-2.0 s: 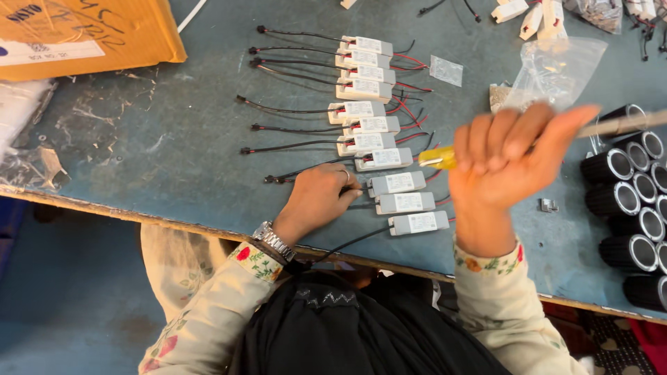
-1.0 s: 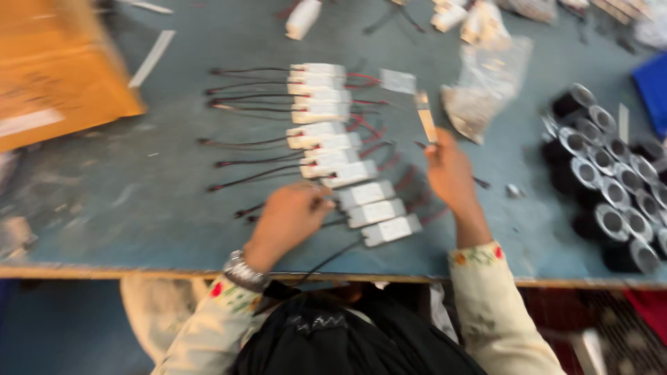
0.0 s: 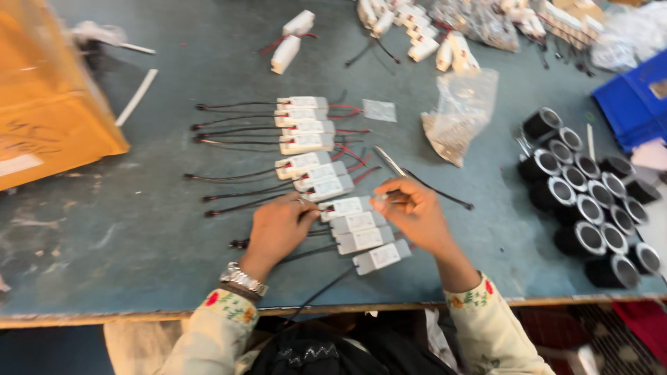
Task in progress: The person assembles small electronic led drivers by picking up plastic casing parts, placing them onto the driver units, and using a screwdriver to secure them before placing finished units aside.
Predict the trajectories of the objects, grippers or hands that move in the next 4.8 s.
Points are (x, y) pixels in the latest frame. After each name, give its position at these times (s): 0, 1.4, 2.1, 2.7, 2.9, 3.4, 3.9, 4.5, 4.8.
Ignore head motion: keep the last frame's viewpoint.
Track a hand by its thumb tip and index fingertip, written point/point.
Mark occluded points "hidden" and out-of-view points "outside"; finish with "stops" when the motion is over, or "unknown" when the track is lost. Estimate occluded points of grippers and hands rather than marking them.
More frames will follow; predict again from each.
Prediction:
yellow-handled screwdriver: (396, 170) (396, 170) (396, 170) (396, 170) (396, 170) (396, 170) (396, 170) (450, 162) (441, 171)
white LED driver with wires: (346, 208) (341, 210) (332, 210) (334, 210) (329, 209) (335, 206) (333, 209) (340, 218) (340, 215)
grey plastic end cap: (379, 198) (298, 214) (284, 219) (285, 221) hidden hidden hidden (309, 227) (302, 224)
left hand: (317, 215)/(315, 212) (313, 214)/(311, 213) (312, 215)/(307, 216) (311, 215)/(309, 218) (322, 219)/(316, 225) (322, 219)/(312, 228) (317, 212)/(306, 222) (306, 220)/(302, 217) (307, 221)/(307, 219)
right hand: (382, 207)/(381, 194) (320, 234)/(319, 223) (326, 221)/(319, 201) (332, 224)/(321, 204) (329, 226)/(319, 208) (325, 226)/(318, 210) (324, 224)/(315, 207) (449, 158)/(439, 158) (446, 161)/(409, 191)

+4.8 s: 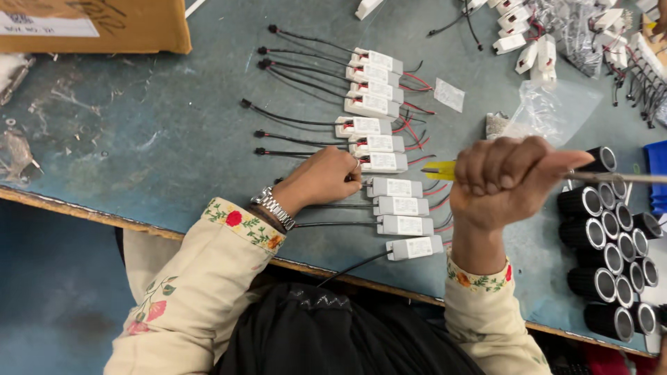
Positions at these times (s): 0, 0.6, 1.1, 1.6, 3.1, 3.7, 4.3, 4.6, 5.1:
yellow-handled screwdriver: (537, 174) (435, 173) (435, 175) (475, 245) (458, 235) (461, 213) (468, 201) (470, 204) (477, 203)
white LED driver with wires: (377, 60) (377, 60) (377, 60) (377, 60) (377, 60) (377, 60) (397, 81) (405, 120) (416, 130)
white LED driver with wires: (372, 76) (372, 76) (372, 76) (372, 76) (372, 76) (372, 76) (402, 98) (408, 136) (418, 146)
white LED driver with wires: (376, 91) (376, 91) (376, 91) (376, 91) (376, 91) (376, 91) (404, 114) (411, 151) (421, 162)
white LED driver with wires: (372, 106) (372, 106) (372, 106) (372, 106) (372, 106) (372, 106) (395, 129) (402, 166) (410, 174)
white LED driver with wires: (363, 127) (363, 127) (363, 127) (363, 127) (363, 127) (363, 127) (363, 127) (382, 179) (382, 187)
white LED driver with wires: (376, 144) (376, 144) (376, 144) (376, 144) (376, 144) (376, 144) (376, 144) (382, 197) (384, 205)
white LED driver with wires: (380, 162) (380, 162) (380, 162) (380, 162) (380, 162) (380, 162) (380, 162) (381, 215) (386, 225)
left hand: (355, 185)/(355, 183) (354, 187)/(353, 186) (354, 187)/(354, 184) (375, 263)/(359, 178) outside outside (417, 111)/(401, 68) (422, 150)/(407, 106) (429, 152)/(422, 110)
right hand: (552, 165)/(490, 184) (436, 149)/(418, 177) (442, 158)/(423, 182) (450, 247)/(455, 238) (452, 244)/(450, 235) (461, 221)/(460, 201) (452, 207)/(462, 184) (453, 204)/(461, 184) (439, 220)/(463, 189)

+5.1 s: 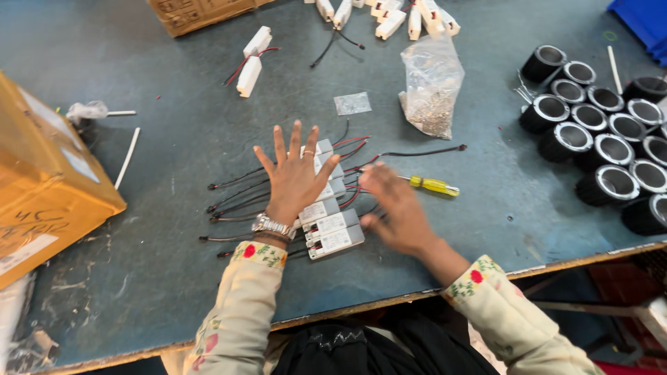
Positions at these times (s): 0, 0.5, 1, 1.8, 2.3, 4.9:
small clear bag of screws: (431, 89) (431, 89) (431, 89) (429, 74) (474, 36) (484, 38)
large clear bag of grey caps: outside outside outside outside outside (284, 29)
left hand: (337, 160)/(313, 130) (334, 171)/(319, 142) (336, 172)/(320, 142) (339, 173)/(325, 144) (338, 172)/(325, 142) (257, 127)/(306, 108)
right hand: (361, 219)/(363, 181) (331, 251)/(311, 229) (330, 254)/(317, 215) (406, 123)/(412, 88) (444, 75)/(445, 54) outside

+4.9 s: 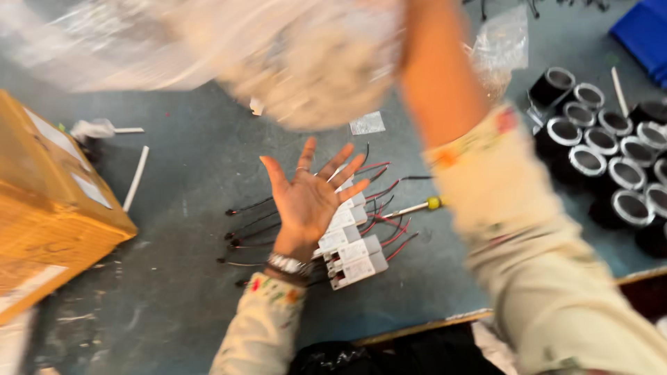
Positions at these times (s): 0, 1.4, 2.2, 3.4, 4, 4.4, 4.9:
large clear bag of grey caps: (292, 57) (234, 157) (167, 125) hidden (386, 65) stops
grey plastic end cap: hidden hidden hidden (389, 95) (383, 128) (350, 262) (333, 286)
left hand: (266, 161)/(316, 138) (118, 105)/(121, 97) outside (272, 186)/(256, 163) (285, 190)/(277, 175) (296, 246)/(297, 241) (320, 295)/(318, 291)
right hand: outside (277, 161)/(208, 166) (178, 101)/(147, 110) unknown

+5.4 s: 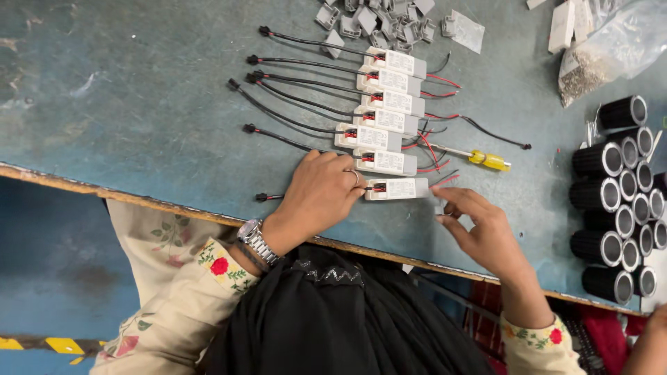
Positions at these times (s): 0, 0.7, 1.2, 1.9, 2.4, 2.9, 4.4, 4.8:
yellow-handled screwdriver: (467, 155) (467, 155) (467, 155) (467, 155) (467, 155) (519, 176) (439, 173) (401, 196)
white LED driver with wires: (397, 189) (394, 193) (395, 198) (368, 192) (387, 193) (379, 194) (394, 191) (386, 190)
grey plastic end cap: (442, 216) (351, 198) (367, 193) (416, 216) (448, 232) (422, 224) (392, 243) (433, 240)
left hand: (362, 191)/(359, 189) (362, 194)/(356, 193) (370, 201)/(366, 184) (363, 193)/(352, 182) (374, 228)/(373, 177) (354, 215)/(354, 180) (341, 209)/(348, 198) (351, 210)/(348, 204)
right hand: (438, 220)/(433, 190) (383, 208)/(376, 179) (382, 207)/(375, 185) (372, 207)/(370, 192) (522, 163)/(521, 133) (533, 162)/(528, 156) (430, 146)/(411, 173) (412, 175)/(398, 200)

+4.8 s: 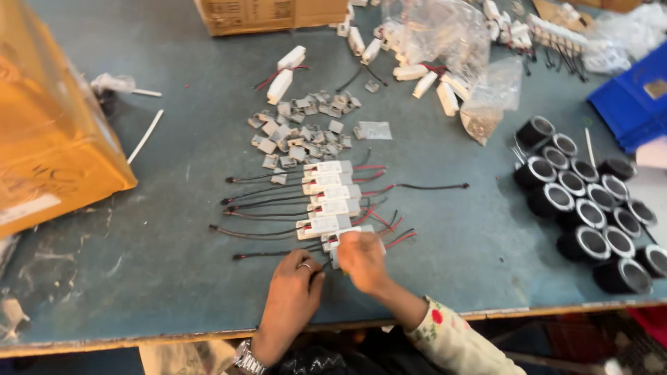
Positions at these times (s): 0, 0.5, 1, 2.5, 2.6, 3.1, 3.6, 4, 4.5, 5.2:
yellow-handled screwdriver: (356, 253) (429, 222) (415, 227) (415, 232) (415, 232) (415, 232) (415, 232) (415, 232) (415, 232) (439, 224)
white LED driver with wires: (339, 239) (339, 239) (339, 239) (348, 255) (351, 258) (352, 256) (354, 259) (347, 274) stops
white LED driver with wires: (352, 255) (309, 235) hidden hidden hidden hidden hidden hidden hidden hidden
grey plastic end cap: (336, 258) (293, 225) hidden hidden hidden hidden hidden hidden hidden hidden
grey plastic end cap: hidden hidden hidden hidden (364, 262) (335, 255) (319, 259) hidden hidden (325, 271)
left hand: (321, 278)/(317, 274) (255, 240)/(260, 235) (53, 82)/(43, 77) (316, 270)/(314, 264) (316, 272)/(315, 266) (316, 268)/(311, 270) (320, 268)/(312, 251) (326, 275)/(312, 275) (324, 274)/(310, 275) (313, 283)/(307, 275)
right hand: (353, 233)/(355, 257) (422, 222)/(415, 217) (413, 226)/(403, 215) (347, 252)/(332, 247) (347, 252)/(337, 247) (334, 269)/(328, 250) (331, 273)/(321, 254) (329, 284)/(320, 264) (329, 279)/(322, 263) (434, 222)/(433, 217)

